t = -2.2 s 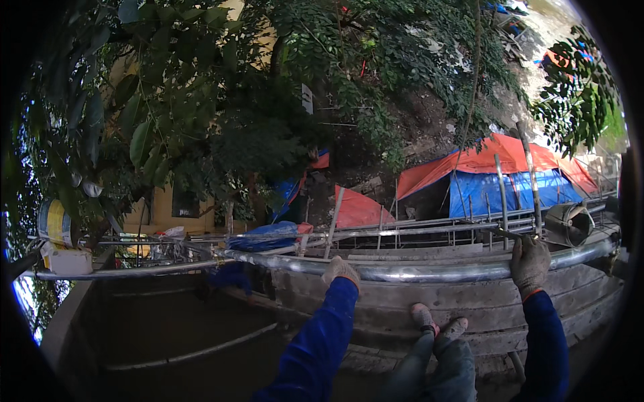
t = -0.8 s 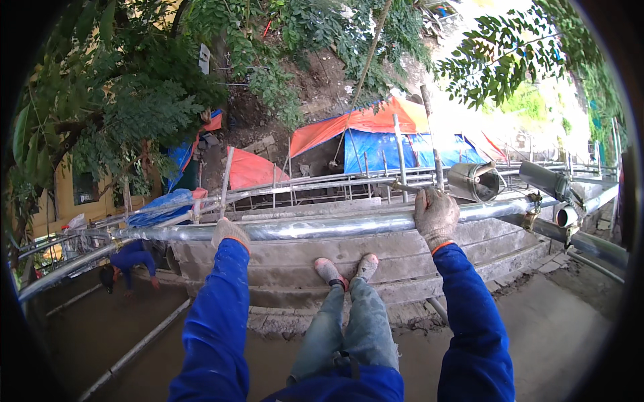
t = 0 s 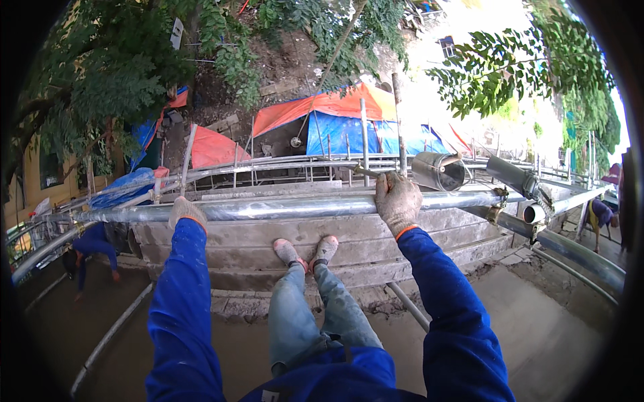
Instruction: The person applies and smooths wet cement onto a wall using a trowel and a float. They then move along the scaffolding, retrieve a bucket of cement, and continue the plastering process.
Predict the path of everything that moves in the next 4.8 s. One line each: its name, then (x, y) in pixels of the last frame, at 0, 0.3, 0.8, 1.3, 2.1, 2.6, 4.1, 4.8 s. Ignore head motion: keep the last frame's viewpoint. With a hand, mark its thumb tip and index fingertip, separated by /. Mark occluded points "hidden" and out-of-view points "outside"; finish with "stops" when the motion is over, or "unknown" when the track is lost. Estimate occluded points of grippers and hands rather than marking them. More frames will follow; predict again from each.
left hand: (192, 220)/(190, 217) (189, 223)/(190, 218) (202, 215)/(194, 209) (188, 218)/(181, 204) (194, 218)/(189, 212) (196, 222)/(195, 218) (189, 196)/(199, 203) (169, 215)/(166, 212)
right hand: (384, 177)/(390, 184) (385, 177)/(391, 185) (386, 179)/(390, 184) (386, 181)/(390, 187) (383, 178)/(385, 184) (385, 172)/(388, 180) (390, 180)/(394, 187) (399, 179)/(398, 178)

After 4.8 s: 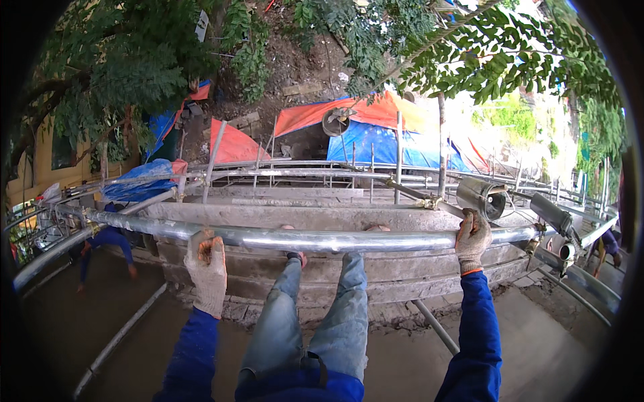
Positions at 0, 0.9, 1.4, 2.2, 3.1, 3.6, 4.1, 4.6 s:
cement-stained bucket with wire handle: (336, 123) (336, 123) (336, 123) (350, 138) (345, 265) (341, 264) (381, 262) (408, 278)
twisted hoist rope with hook: (413, 57) (413, 57) (413, 57) (413, 57) (348, 75) (363, 139) (309, 149) (313, 108)
left hand: (222, 241)/(216, 236) (234, 209)/(232, 204) (239, 217)/(235, 216) (256, 217)/(250, 213) (361, 231)/(357, 226) (357, 253)/(352, 250) (318, 261)/(314, 261) (310, 223)/(309, 224)
right hand: (471, 214)/(467, 213) (382, 223)/(388, 218) (374, 158)/(384, 152) (385, 152)/(382, 159) (373, 298)/(368, 303) (369, 304)/(367, 298) (407, 293)/(401, 291) (419, 303)/(425, 299)

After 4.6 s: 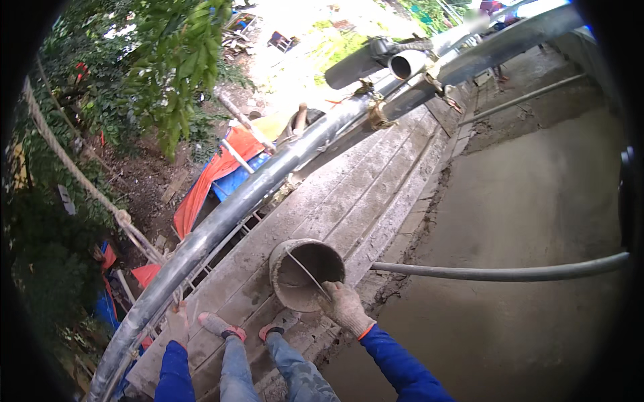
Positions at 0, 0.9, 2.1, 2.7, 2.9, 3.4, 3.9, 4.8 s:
cement-stained bucket with wire handle: (307, 274) (297, 265) stops
twisted hoist rope with hook: (116, 213) (218, 126) (189, 58) (186, 71) (184, 77) (189, 71) (191, 80) (185, 98)
left hand: (181, 304)/(183, 306) (172, 331)/(171, 329) (103, 373)/(114, 385) (105, 373)/(116, 384) (101, 371)/(112, 381) (101, 372)/(110, 381) stops
right hand: (321, 296)/(326, 286) (31, 112)/(32, 130) (92, 12)/(95, 14) (86, 40)/(90, 43) (97, 93)/(101, 94) (80, 29)/(78, 39) (96, 40)/(102, 39) (106, 130)/(110, 131)

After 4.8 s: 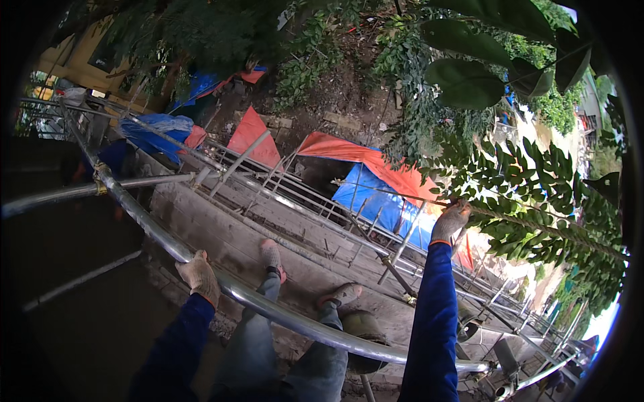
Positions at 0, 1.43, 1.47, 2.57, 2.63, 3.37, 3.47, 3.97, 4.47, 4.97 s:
twisted hoist rope with hook: (473, 209) (452, 227) (452, 228) (467, 231) (464, 233) (449, 231) (441, 222) (451, 224) (422, 209) (425, 210)
left hand: (196, 249)/(187, 253) (402, 182)/(426, 163) (407, 182)/(431, 163) (183, 263)/(173, 250) (192, 256)/(175, 247) (195, 255)/(166, 257) (195, 258)/(166, 258) (193, 257)/(167, 257) (198, 248)/(179, 242) (197, 252)/(178, 247)
right hand: (464, 200)/(460, 199) (464, 215)/(461, 214) (460, 217)/(458, 217) (510, 241)/(511, 227) (494, 238)/(494, 227) (469, 231)/(467, 227) (449, 218)/(448, 216) (468, 224)/(468, 219) (408, 203)/(411, 198) (434, 207)/(435, 204)

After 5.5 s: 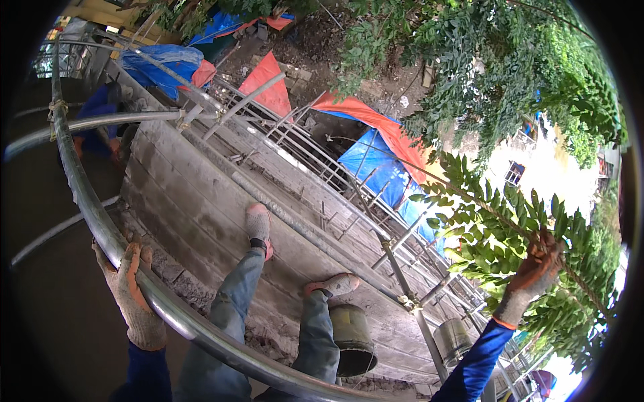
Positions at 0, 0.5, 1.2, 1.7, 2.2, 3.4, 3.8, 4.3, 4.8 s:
twisted hoist rope with hook: (493, 212) (498, 221) (512, 265) (450, 198) (497, 230) (481, 233) (468, 221) (458, 235) (481, 232)
left hand: (130, 246)/(106, 231) (134, 246)/(107, 229) (133, 246)/(106, 235) (138, 245)/(104, 228) (132, 253)/(105, 243) (129, 247)/(118, 230) (131, 247)/(126, 226) (118, 250)/(119, 230) (133, 248)/(129, 231)
right hand: (558, 249)/(558, 234) (519, 224)/(517, 216) (537, 281)/(538, 269) (424, 179)/(425, 176) (522, 248)/(520, 236) (503, 249)/(501, 238) (467, 212)/(465, 207) (419, 205)/(419, 203) (492, 234)/(489, 226)

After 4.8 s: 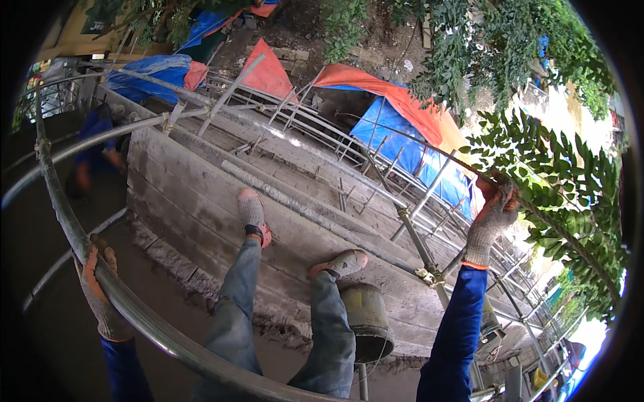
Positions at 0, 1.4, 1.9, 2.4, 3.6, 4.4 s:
twisted hoist rope with hook: (493, 183) (504, 175) (493, 181) (501, 207) (542, 243) (548, 199)
right hand: (508, 184)/(503, 174) (475, 164)/(475, 167) (463, 169)/(463, 173) (488, 200)/(489, 204) (538, 247)/(535, 247) (536, 202)/(543, 191)

